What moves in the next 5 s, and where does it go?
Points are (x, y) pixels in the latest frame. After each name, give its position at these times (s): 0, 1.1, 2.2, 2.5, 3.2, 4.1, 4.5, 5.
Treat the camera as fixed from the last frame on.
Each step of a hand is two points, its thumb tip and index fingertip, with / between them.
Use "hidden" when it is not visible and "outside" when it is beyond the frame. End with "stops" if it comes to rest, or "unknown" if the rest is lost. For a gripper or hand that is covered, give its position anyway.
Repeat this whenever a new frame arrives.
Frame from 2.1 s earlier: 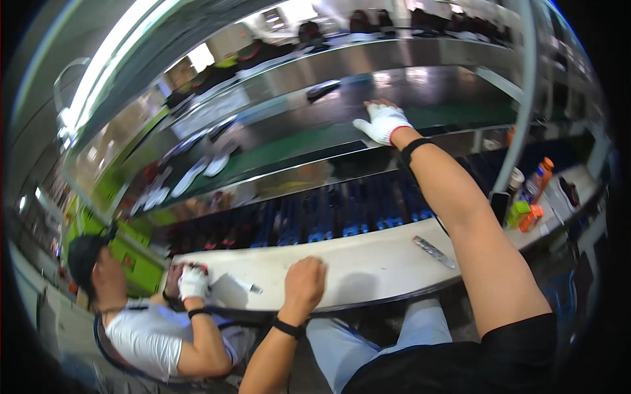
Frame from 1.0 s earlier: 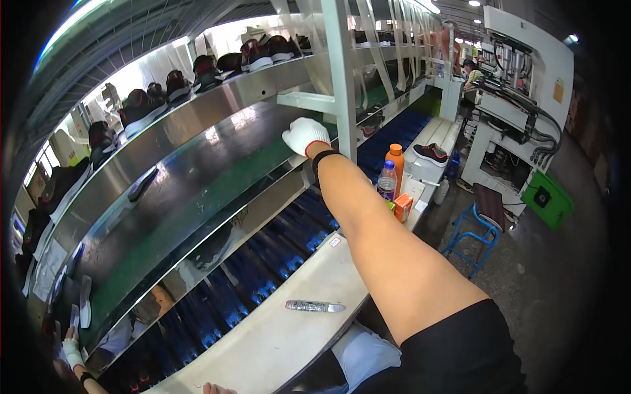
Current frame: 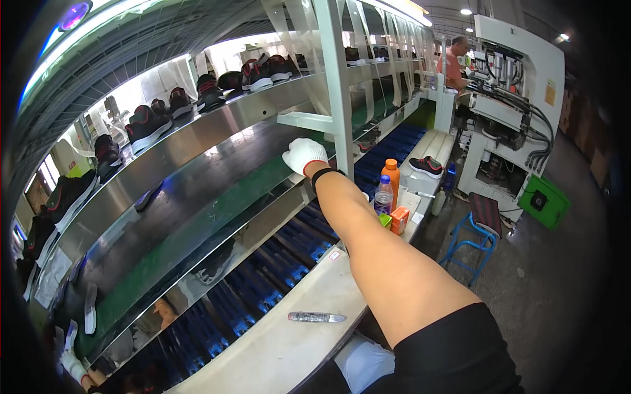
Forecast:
right hand: (288, 154)/(294, 153) (286, 148)/(292, 150) (279, 148)/(284, 147) (277, 153)/(284, 151) (273, 157)/(279, 157) (285, 152)/(293, 150) (286, 150)/(291, 151) (264, 161)/(272, 162)

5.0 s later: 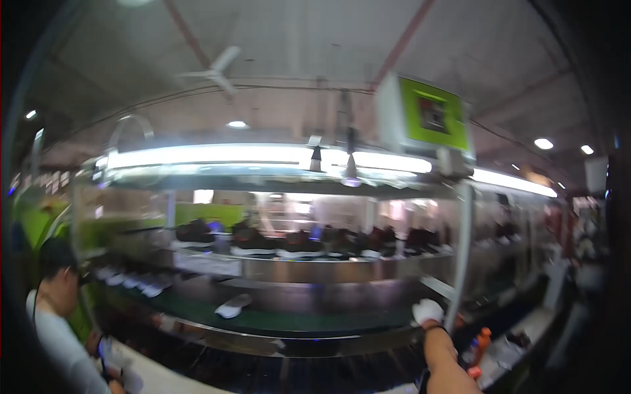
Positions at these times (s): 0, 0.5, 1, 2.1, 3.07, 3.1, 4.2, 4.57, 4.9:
white shoe sole: (234, 306) (234, 306) (234, 306) (234, 306) hidden hidden outside outside outside
left hand: outside/(353, 385) outside outside outside outside outside outside outside outside
right hand: (415, 305)/(419, 308) (420, 303)/(421, 307) (414, 305)/(417, 307) (330, 318)/(339, 319) (278, 328)/(282, 321) (281, 331)/(284, 325) outside outside outside

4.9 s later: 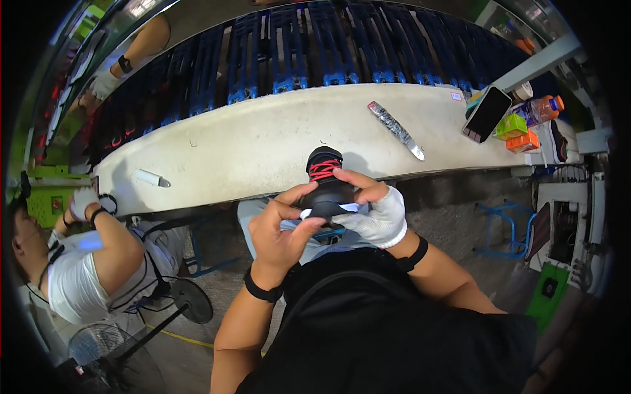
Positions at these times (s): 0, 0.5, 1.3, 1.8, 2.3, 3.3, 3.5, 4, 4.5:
black shoe upper with red laces: (326, 179) (296, 185) (289, 186) (361, 170) (364, 177) (291, 154) (310, 136) (377, 150) (306, 203)
white shoe sole: (329, 211) (291, 214) (305, 206) (363, 199) (364, 211) (322, 142) (328, 136) (383, 145) (317, 235)
left hand: (325, 216)/(298, 215) (307, 229)/(289, 174) (296, 212)/(260, 167) (360, 209)/(345, 189) (353, 217)/(343, 200) (288, 187)/(262, 145) (302, 175)/(273, 143) (361, 183)/(336, 147) (310, 260)/(292, 211)
right hand: (335, 219)/(357, 200) (305, 220)/(314, 201) (313, 208)/(317, 188) (355, 223)/(366, 171) (361, 227)/(371, 195) (312, 124)/(299, 112) (300, 131)/(291, 116) (360, 129)/(331, 102) (312, 220)/(306, 179)

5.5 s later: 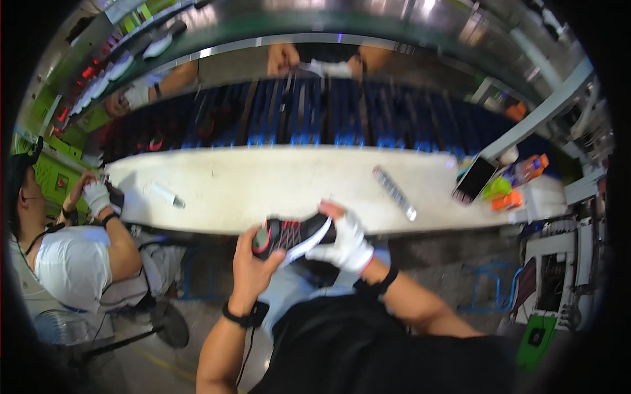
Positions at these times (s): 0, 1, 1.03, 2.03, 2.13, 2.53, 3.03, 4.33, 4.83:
black shoe upper with red laces: (289, 234) outside outside outside outside outside hidden hidden hidden
white shoe sole: (306, 245) outside outside outside outside outside hidden hidden hidden
black shoe upper with red laces: hidden (200, 121) (200, 121) (269, 201) (272, 210) (307, 208) (270, 232) stops
white shoe sole: hidden (159, 35) (159, 35) (159, 35) (160, 36) (188, 41) (346, 238) (282, 256) (272, 255)
left hand: (281, 253)/(259, 228) (274, 204)/(270, 206) (272, 196)/(266, 198) (291, 203)/(295, 183) (288, 203)/(288, 181) (317, 203)/(323, 180) (297, 243)/(290, 225) (283, 268)/(258, 246) (271, 268)/(256, 225)
right hand: (308, 255)/(320, 210) (246, 61)/(259, 43) (245, 66)/(257, 48) (157, 91)/(168, 58) (155, 88)/(169, 57) (215, 59)/(218, 48) (368, 236)/(367, 221) (288, 261)/(306, 250) (296, 264)/(305, 247)

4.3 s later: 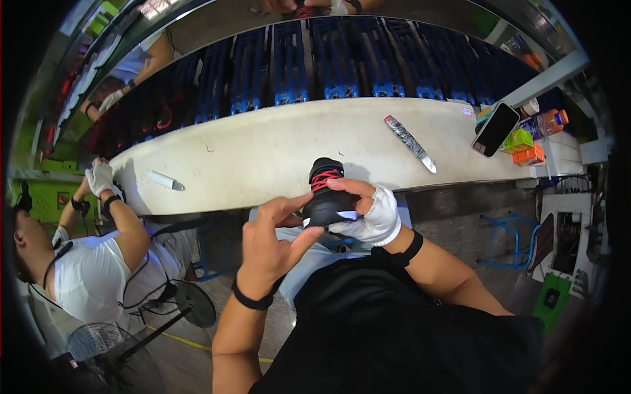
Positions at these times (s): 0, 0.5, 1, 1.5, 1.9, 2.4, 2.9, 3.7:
black shoe upper with red laces: (327, 192) (317, 195) (303, 201) (314, 212) (301, 211) (309, 219) (255, 216) (293, 185)
white shoe sole: (330, 219) (314, 218) (315, 221) (340, 221) (358, 225) (347, 225) (303, 189) (337, 159)
left hand: (325, 230)/(295, 210) (310, 231)/(288, 186) (302, 227)/(264, 186) (350, 227)/(329, 204) (366, 227)/(351, 218) (320, 219)/(316, 195) (309, 207)/(289, 158) (343, 184)/(316, 148)
right hand: (327, 221)/(345, 207) (332, 222)/(341, 203) (319, 221)/(322, 210) (353, 259)/(363, 199) (358, 239)/(370, 194) (364, 221)/(381, 198) (296, 216)/(285, 134) (353, 130)/(324, 121)

